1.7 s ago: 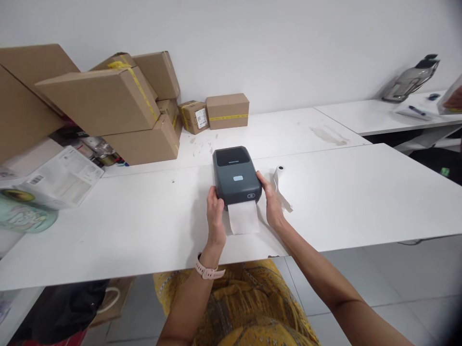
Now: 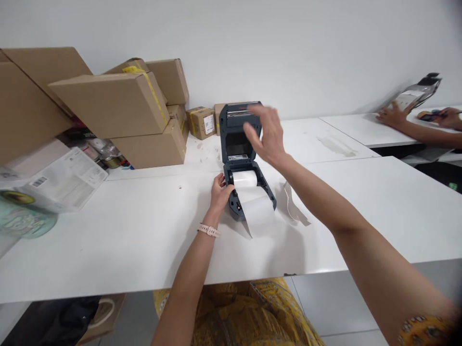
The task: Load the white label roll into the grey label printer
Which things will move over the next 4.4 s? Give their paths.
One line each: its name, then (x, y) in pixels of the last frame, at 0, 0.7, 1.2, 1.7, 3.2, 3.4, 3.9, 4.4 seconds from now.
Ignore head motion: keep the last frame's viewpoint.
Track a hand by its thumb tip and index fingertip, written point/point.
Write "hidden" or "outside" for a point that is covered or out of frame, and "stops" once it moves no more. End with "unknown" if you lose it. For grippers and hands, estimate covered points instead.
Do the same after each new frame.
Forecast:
wide white label roll: (245, 180) (247, 173) (290, 171) (276, 178) stops
small narrow white paper roll: (292, 183) (292, 183) (292, 183) (292, 183) (247, 186) (246, 187) stops
right hand: (242, 125)/(240, 113) (249, 182)/(235, 167) (295, 178)/(284, 159) (292, 181)/(281, 159) (237, 186)/(233, 186) (239, 189)/(232, 185) (244, 195)/(236, 189) (248, 198)/(239, 194)

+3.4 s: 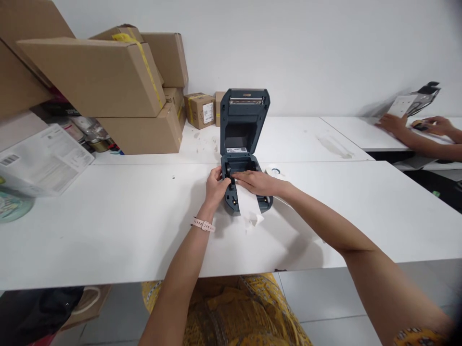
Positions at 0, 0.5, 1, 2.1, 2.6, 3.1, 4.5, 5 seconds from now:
small narrow white paper roll: (243, 182) (241, 181) (241, 181) (243, 181) (246, 181) (246, 182) (248, 178) (252, 176)
left hand: (229, 181)/(224, 167) (229, 180)/(224, 167) (229, 180)/(224, 167) (233, 177)/(224, 166) (233, 176)/(225, 169) (231, 177)/(222, 165) (232, 171)/(249, 165) (245, 180)/(251, 169)
right hand: (237, 183)/(229, 178) (242, 190)/(233, 183) (245, 193)/(236, 189) (240, 215)/(236, 197) (241, 215)/(236, 198) (239, 218)/(237, 199) (239, 217)/(238, 199) (243, 218)/(241, 202)

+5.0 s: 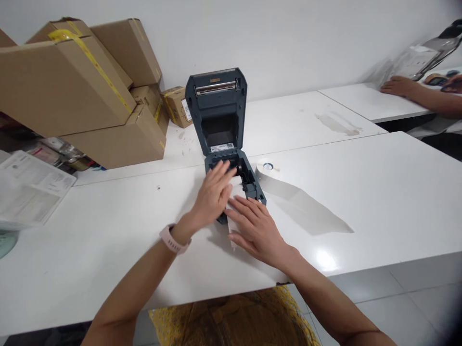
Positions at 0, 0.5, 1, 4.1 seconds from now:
grey label printer: (227, 158) (227, 158) (231, 177) (230, 185)
left hand: (229, 186)/(236, 172) (253, 257)/(253, 232) (193, 247)/(190, 224) (252, 227)/(251, 245)
right hand: (230, 234)/(226, 214) (241, 43)/(232, 41) (242, 125)/(222, 146) (254, 196)/(240, 189)

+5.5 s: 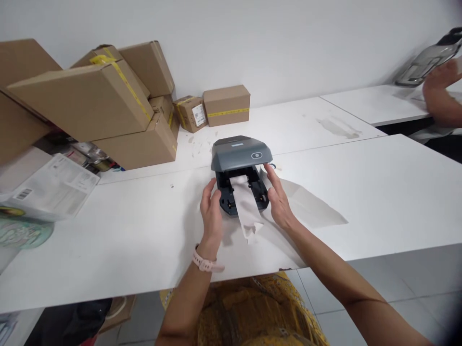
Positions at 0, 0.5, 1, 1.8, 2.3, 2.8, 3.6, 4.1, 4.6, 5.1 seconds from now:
grey label printer: (241, 175) (236, 165) (233, 161) (234, 159) (233, 161) (234, 160) (234, 160) (235, 160) (234, 160) (231, 158)
wide white label roll: (274, 170) (274, 170) (274, 170) (274, 170) (274, 170) (274, 170) (274, 170) (271, 171) (249, 158) (234, 173)
small narrow white paper roll: (239, 181) (239, 181) (239, 181) (240, 179) (306, 130) (343, 168) (286, 182) stops
left hand: (218, 188)/(215, 179) (229, 180)/(218, 171) (233, 181)/(221, 169) (230, 184)/(213, 169) (227, 184)/(214, 166) (227, 183)/(215, 167) (227, 183)/(215, 167) (229, 183)/(217, 164) (225, 187)/(226, 184) (220, 183)/(225, 186)
right hand: (268, 188)/(267, 163) (259, 136)/(259, 119) (245, 107)/(247, 103) (237, 180)/(232, 179) (314, 134)/(293, 121) (342, 169)/(340, 151) (299, 175)/(293, 161) (276, 178)/(268, 165) (252, 171)/(245, 151) (238, 187)/(227, 170)

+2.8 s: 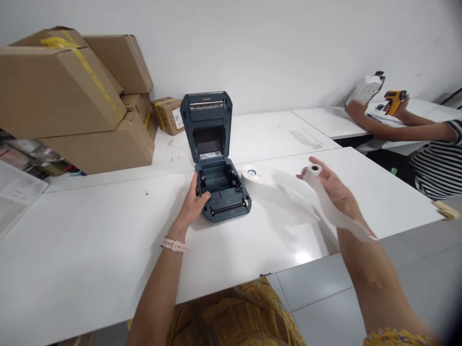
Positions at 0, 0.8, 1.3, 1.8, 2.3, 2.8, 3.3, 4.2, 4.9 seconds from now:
grey label printer: (216, 166) (216, 166) (217, 166) (217, 166) (214, 164) (216, 164) (214, 166) (216, 189) (220, 185)
wide white label roll: (251, 178) (251, 178) (253, 178) (233, 165) (216, 180) (217, 179) (217, 180) hidden hidden
small narrow white paper roll: (313, 175) (266, 188) stops
left hand: (209, 190)/(196, 172) (209, 189)/(196, 173) (210, 190)/(198, 170) (207, 194)/(208, 190) (201, 189)/(207, 193) (202, 189)/(207, 194) (203, 190)/(207, 194) (180, 191)/(177, 183) (223, 198)/(199, 182)
right hand: (312, 176)/(310, 160) (276, 181)/(272, 168) (256, 184)/(249, 172) (234, 178)/(228, 158) (220, 194)/(208, 176) (212, 192)/(208, 174) (218, 79)/(207, 89) (236, 189)/(219, 186) (236, 190)/(244, 173)

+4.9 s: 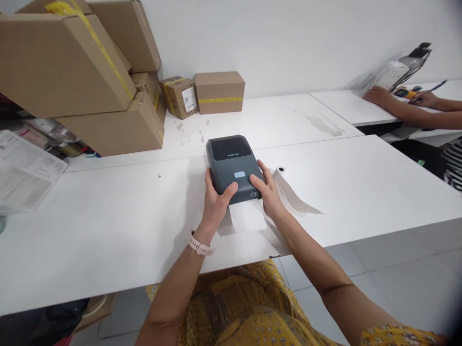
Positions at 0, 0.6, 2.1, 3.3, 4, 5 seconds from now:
grey label printer: (233, 169) (232, 169) (232, 169) (235, 170) (236, 166) (230, 150)
left hand: (236, 182)/(211, 166) (238, 222)/(231, 216) (235, 210)/(232, 233) (226, 208)/(211, 189) (218, 199)/(205, 182) (217, 172)/(210, 163)
right hand: (250, 174)/(257, 158) (253, 180)/(240, 176) (242, 181)/(239, 178) unknown

